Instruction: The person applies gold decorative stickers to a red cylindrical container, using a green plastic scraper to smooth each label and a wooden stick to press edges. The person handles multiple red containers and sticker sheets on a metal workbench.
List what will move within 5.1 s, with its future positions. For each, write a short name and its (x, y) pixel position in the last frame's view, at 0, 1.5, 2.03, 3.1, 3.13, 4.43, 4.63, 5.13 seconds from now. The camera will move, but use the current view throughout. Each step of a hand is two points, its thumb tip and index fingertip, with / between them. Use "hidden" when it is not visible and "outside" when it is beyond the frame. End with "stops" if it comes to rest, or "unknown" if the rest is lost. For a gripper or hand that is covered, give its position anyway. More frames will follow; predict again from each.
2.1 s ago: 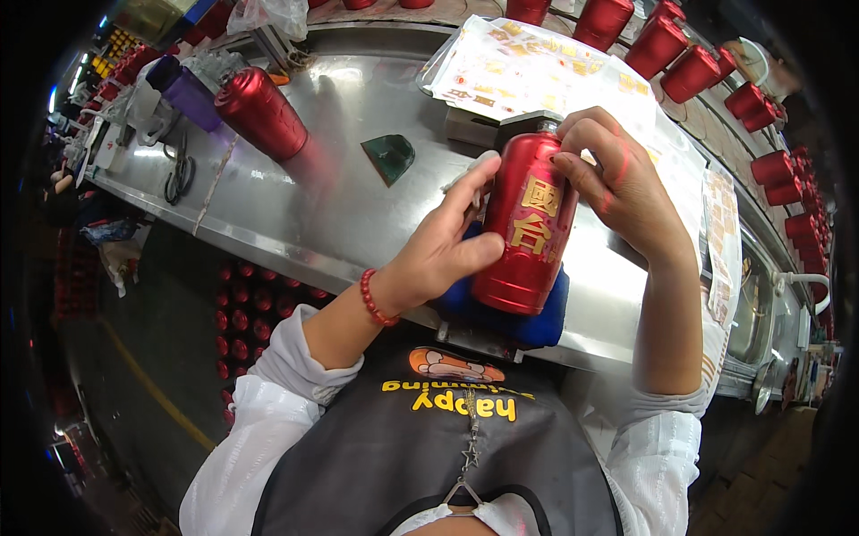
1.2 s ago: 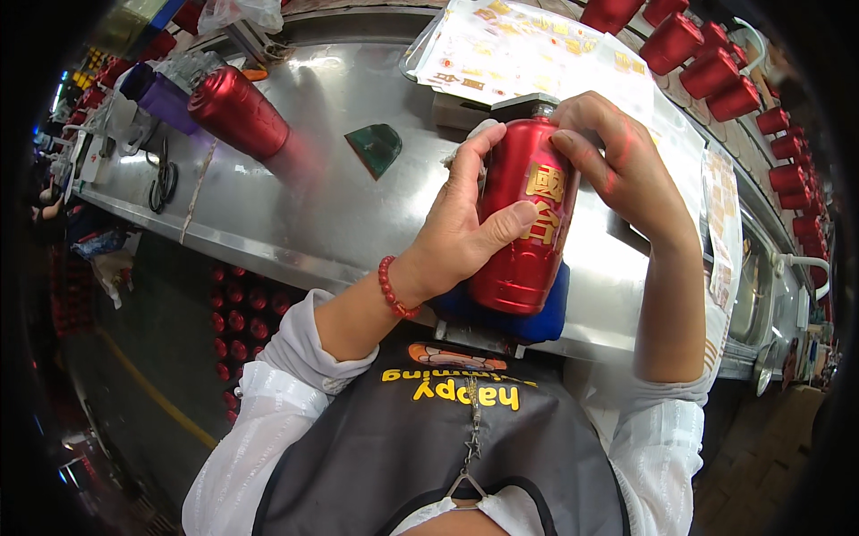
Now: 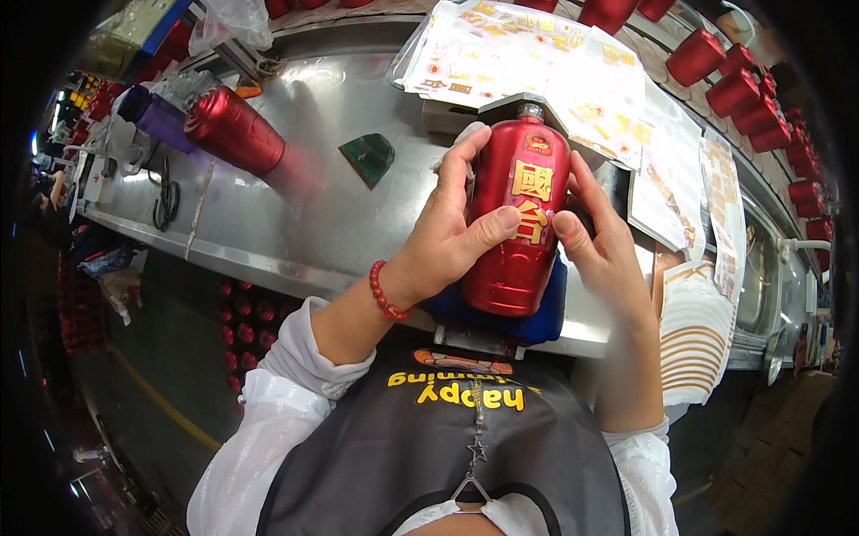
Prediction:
left hand: (513, 213)/(484, 135) (502, 197)/(484, 139) (517, 211)/(486, 138) (523, 125)/(537, 113) (519, 120)/(532, 113) (530, 136)/(526, 126) (500, 113)/(521, 118) (501, 131)/(515, 120)
right hand: (554, 212)/(571, 158) (538, 229)/(571, 158) (540, 229)/(571, 160) (534, 237)/(570, 160) (534, 237)/(570, 160) (538, 239)/(574, 164) (540, 220)/(568, 143) (539, 206)/(545, 149)

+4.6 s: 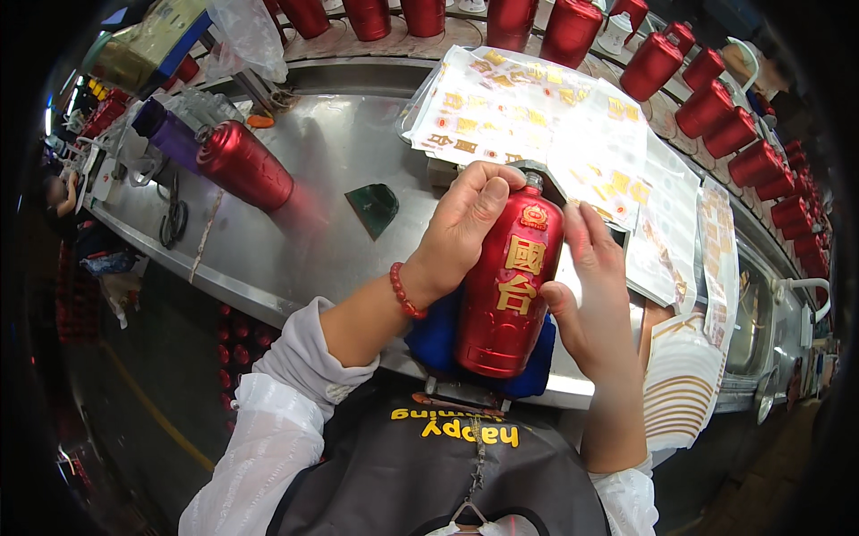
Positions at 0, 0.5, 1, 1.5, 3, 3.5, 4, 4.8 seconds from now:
green plastic scraper: hidden hidden hidden hidden (520, 317) (570, 264) (574, 251) (506, 377)
left hand: (502, 183)/(523, 184) (502, 200)/(517, 185) (507, 240)/(503, 186) (511, 265)/(496, 181) (476, 345)/(468, 260) (493, 310)/(522, 228) (511, 379)/(547, 322) (495, 361)/(467, 255)
right hand: (533, 288)/(566, 212) (533, 273)/(543, 218) (542, 283)/(573, 222) (535, 305)/(566, 225) (526, 303)/(523, 290) (567, 241)/(567, 239) (571, 227)/(571, 224) (519, 353)/(522, 339)

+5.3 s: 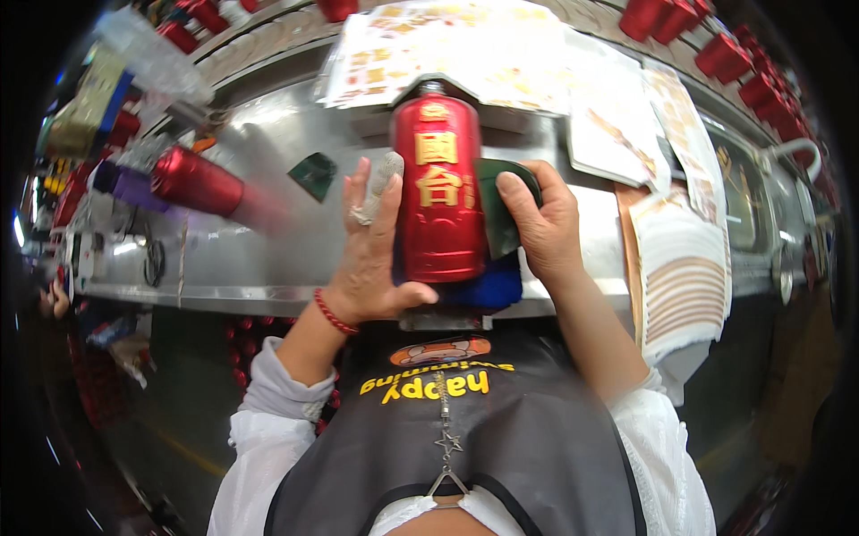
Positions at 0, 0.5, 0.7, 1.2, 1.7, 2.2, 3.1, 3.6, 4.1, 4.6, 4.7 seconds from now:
green plastic scraper: (505, 204) hidden hidden hidden hidden (658, 133) hidden hidden hidden (596, 113) (584, 110)
gold decal strip with green emblem: hidden (618, 140) (618, 140) (620, 125) (588, 133) (564, 123) (556, 74) (570, 56) (560, 73) (548, 57) (541, 60)
left hand: (446, 303)/(405, 176) (445, 282)/(463, 219) (441, 282)/(456, 219) (524, 108)/(534, 89) (573, 122)/(579, 128) (546, 119)/(552, 124) (501, 77)/(491, 72) outside (597, 30)/(600, 39) (555, 11)/(549, 3) (552, 11)/(547, 1)
right hand: (502, 179)/(501, 177) (652, 171)/(653, 162) (647, 166)/(652, 163) (649, 127)/(655, 125) (630, 152)/(617, 120) (623, 126)/(626, 132) (654, 73)/(661, 92) (645, 53)/(658, 51) (649, 28)/(637, 23) (540, 101)/(550, 101) (534, 101)/(545, 103)

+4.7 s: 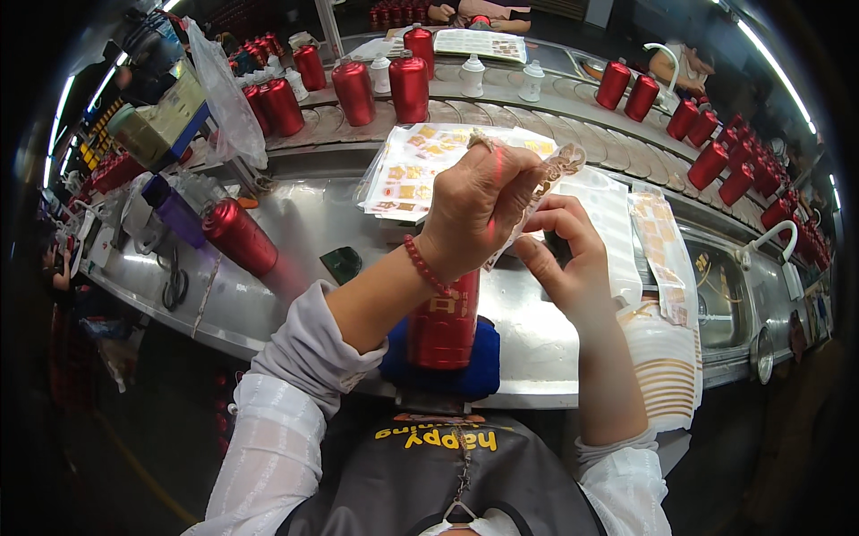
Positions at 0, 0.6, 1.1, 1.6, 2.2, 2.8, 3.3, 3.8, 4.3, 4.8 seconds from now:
green plastic scraper: (556, 245) (559, 248) hidden hidden (510, 112) hidden hidden hidden hidden hidden
gold decal strip with green emblem: (532, 204) (518, 223) (507, 206) (478, 143) (443, 145) (452, 331) stops
left hand: (538, 174)/(535, 166) (530, 186)/(531, 177) (537, 176)/(535, 175) (437, 146)/(429, 145) (444, 159)/(455, 153) (416, 324)/(406, 330) (418, 322)/(406, 329) (419, 322)/(407, 328) (414, 315)/(401, 291) (431, 351)/(413, 281)
right hand: (520, 239)/(529, 239) (521, 244)/(527, 246) (555, 162)/(567, 155) (507, 135)/(514, 133) (473, 122)/(485, 120) (506, 337)/(514, 342) (504, 335)/(510, 340) (502, 335)/(508, 340) (520, 348)/(506, 320) (492, 373)/(463, 348)

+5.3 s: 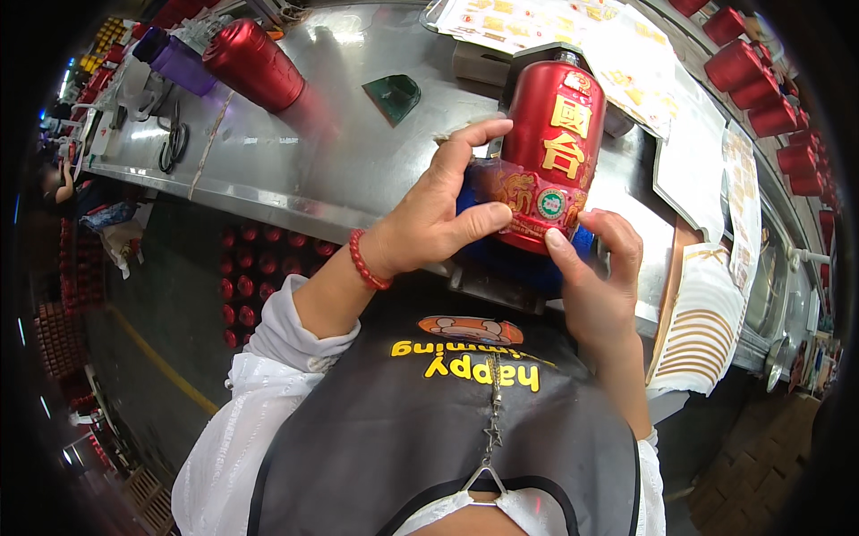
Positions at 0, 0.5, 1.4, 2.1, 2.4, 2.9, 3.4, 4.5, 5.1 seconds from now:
left hand: (508, 221)/(505, 133) (481, 244)/(527, 252) (497, 235)/(506, 186) (509, 252)/(535, 237) (508, 252)/(535, 239) (498, 247)/(528, 233) (487, 238)/(517, 221) (490, 247)/(520, 226) (503, 253)/(514, 201)
right hand: (570, 266)/(553, 231) (579, 271)/(560, 235) (580, 236)/(592, 188) (613, 224)/(616, 223) (616, 222)/(618, 222) (620, 229)/(623, 203) (570, 262)/(548, 239) (578, 267)/(554, 238) (573, 265)/(580, 219)

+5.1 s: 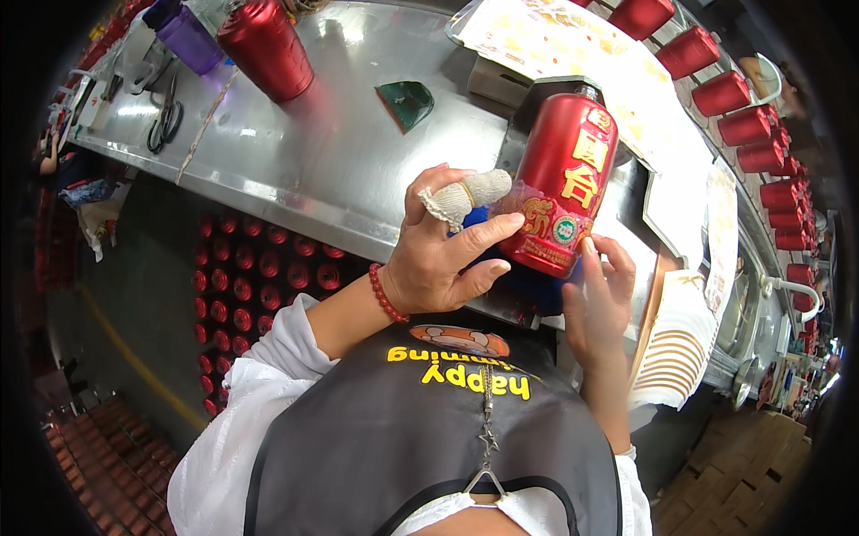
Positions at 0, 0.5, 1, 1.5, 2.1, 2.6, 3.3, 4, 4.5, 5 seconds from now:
gold decal strip with green emblem: (562, 228) (553, 229) (543, 223) (553, 221) (550, 219) (552, 221) (553, 220) (547, 219) (548, 219) (550, 209)
left hand: (508, 270)/(524, 221) (529, 268)/(545, 178) (531, 266)/(532, 156) (560, 225)/(546, 136) (531, 193)/(507, 183) (530, 190)/(509, 188) (529, 182)/(511, 181) (542, 223)/(511, 160) (539, 207)/(509, 150) (543, 260)/(572, 205)
right hand: (567, 285)/(580, 243) (550, 280)/(578, 231) (552, 282)/(589, 235) (550, 277)/(580, 230) (551, 275)/(578, 230) unknown

